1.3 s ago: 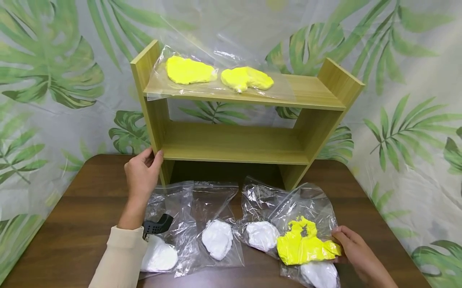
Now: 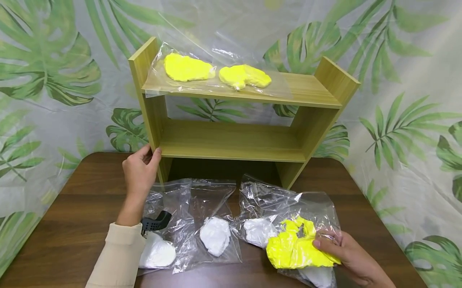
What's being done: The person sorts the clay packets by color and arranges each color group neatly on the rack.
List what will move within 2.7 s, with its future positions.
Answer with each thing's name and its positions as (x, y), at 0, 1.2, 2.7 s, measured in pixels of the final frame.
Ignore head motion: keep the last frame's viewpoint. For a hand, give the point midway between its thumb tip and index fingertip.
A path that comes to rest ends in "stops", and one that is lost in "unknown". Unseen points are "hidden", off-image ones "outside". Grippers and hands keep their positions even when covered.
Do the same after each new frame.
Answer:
bag of ragged yellow clay: (298, 243) (299, 211) (322, 27)
right hand: (315, 238) (318, 203) (345, 18)

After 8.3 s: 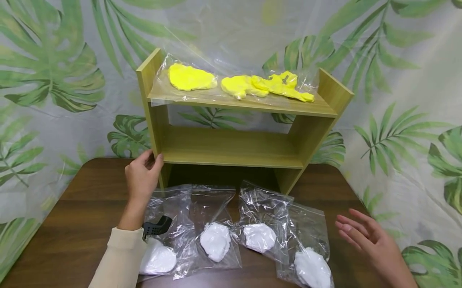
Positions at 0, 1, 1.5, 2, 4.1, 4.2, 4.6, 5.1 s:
bag of white clay: (310, 261) (310, 261) (310, 261) (310, 261) hidden (314, 263) (320, 263) (323, 263)
right hand: (348, 218) (351, 266) (340, 266) (328, 271) unknown

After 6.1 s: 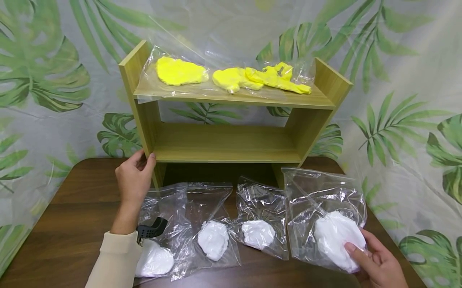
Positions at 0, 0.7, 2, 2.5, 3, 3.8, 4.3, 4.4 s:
bag of white clay: (334, 232) (316, 209) (273, 148) (269, 144) (270, 143) (270, 145) stops
right hand: (349, 235) (330, 210) (284, 147) (281, 141) (284, 138) stops

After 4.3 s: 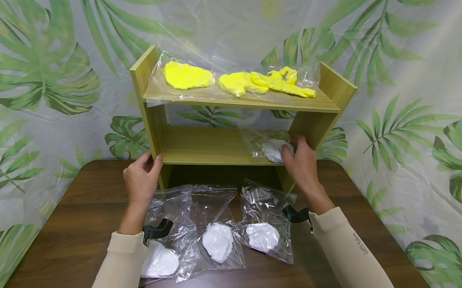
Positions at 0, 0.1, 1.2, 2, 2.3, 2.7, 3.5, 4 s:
bag of white clay: (263, 230) (263, 230) (263, 230) (263, 230) (263, 230) (263, 230) (264, 233) (273, 232)
right hand: (290, 139) (291, 140) (305, 189) (302, 221) (299, 224) (300, 228) (287, 244) (295, 234)

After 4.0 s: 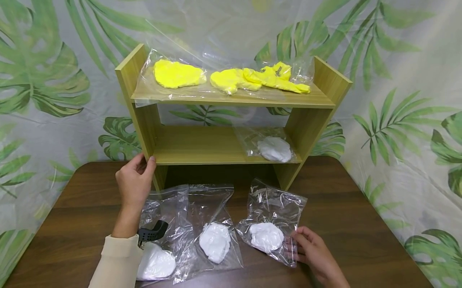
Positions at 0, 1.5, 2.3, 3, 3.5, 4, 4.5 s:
bag of white clay: (270, 231) (275, 231) (274, 228) (276, 226) (279, 224) (281, 219) (280, 208)
right hand: (292, 233) (288, 238) (288, 235) (290, 231) (296, 230) (300, 225) (302, 212)

